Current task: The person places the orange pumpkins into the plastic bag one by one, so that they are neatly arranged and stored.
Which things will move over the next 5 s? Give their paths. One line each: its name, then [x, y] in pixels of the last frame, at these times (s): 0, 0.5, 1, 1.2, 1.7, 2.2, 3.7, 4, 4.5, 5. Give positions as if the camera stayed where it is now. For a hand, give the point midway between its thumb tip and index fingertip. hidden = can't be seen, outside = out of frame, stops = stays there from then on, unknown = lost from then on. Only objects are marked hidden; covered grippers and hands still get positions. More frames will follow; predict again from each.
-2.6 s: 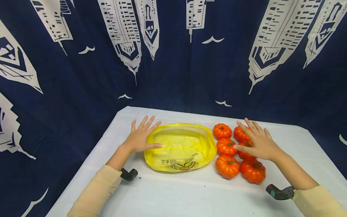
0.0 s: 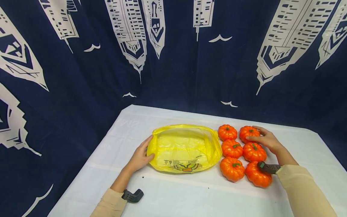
small orange pumpkin: [249, 134] [249, 132] [244, 127] [240, 126] [227, 128] [213, 129] [174, 140] [170, 140] [168, 138] [167, 137]
right hand: [254, 131] [254, 128] [249, 124] [245, 123] [232, 123] [217, 127] [177, 138] [173, 138] [171, 135] [171, 134]

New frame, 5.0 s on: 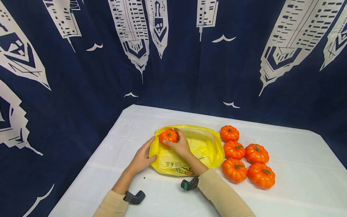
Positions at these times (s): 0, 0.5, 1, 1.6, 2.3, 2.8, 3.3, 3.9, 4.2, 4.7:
right hand: [173, 134] [171, 134] [173, 135] [178, 135] [195, 130] [219, 126] [238, 130] [258, 137] [262, 141] [263, 145]

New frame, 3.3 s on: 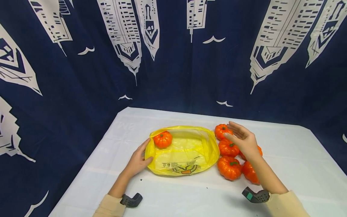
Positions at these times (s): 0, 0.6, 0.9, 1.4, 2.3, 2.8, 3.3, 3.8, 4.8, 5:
small orange pumpkin: [252, 153] [252, 153] [252, 153] [252, 153] [250, 150] [252, 147] [246, 140] [237, 136] [208, 133] [204, 133]
right hand: [231, 128] [250, 134] [254, 138] [256, 142] [256, 144] [258, 140] [252, 134] [241, 129] [212, 128] [208, 129]

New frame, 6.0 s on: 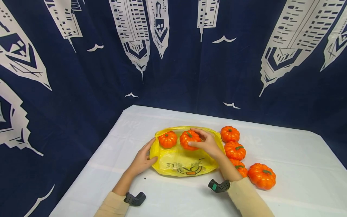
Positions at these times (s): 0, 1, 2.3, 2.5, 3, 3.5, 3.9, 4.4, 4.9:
right hand: [193, 135] [190, 132] [191, 131] [193, 132] [199, 134] [210, 138] [226, 140] [245, 148] [264, 155]

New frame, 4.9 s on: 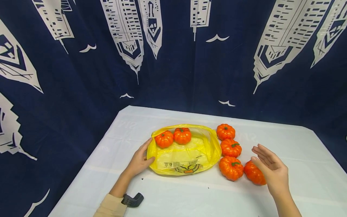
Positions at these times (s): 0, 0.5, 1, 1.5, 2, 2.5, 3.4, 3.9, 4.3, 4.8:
small orange pumpkin: [254, 172] [254, 172] [254, 172] [257, 171] [257, 171] [257, 168] [247, 144] [231, 137] [216, 136] [204, 137]
right hand: [258, 151] [270, 157] [266, 164] [262, 167] [261, 167] [263, 164] [251, 142] [236, 135] [221, 134] [210, 135]

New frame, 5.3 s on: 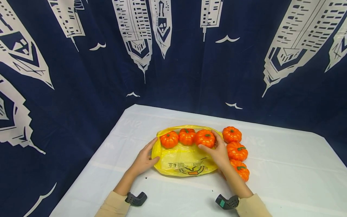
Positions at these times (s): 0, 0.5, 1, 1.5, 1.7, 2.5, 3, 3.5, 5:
right hand: [209, 137] [210, 135] [210, 135] [211, 137] [212, 137] [215, 134] [225, 130] [234, 124] [236, 131]

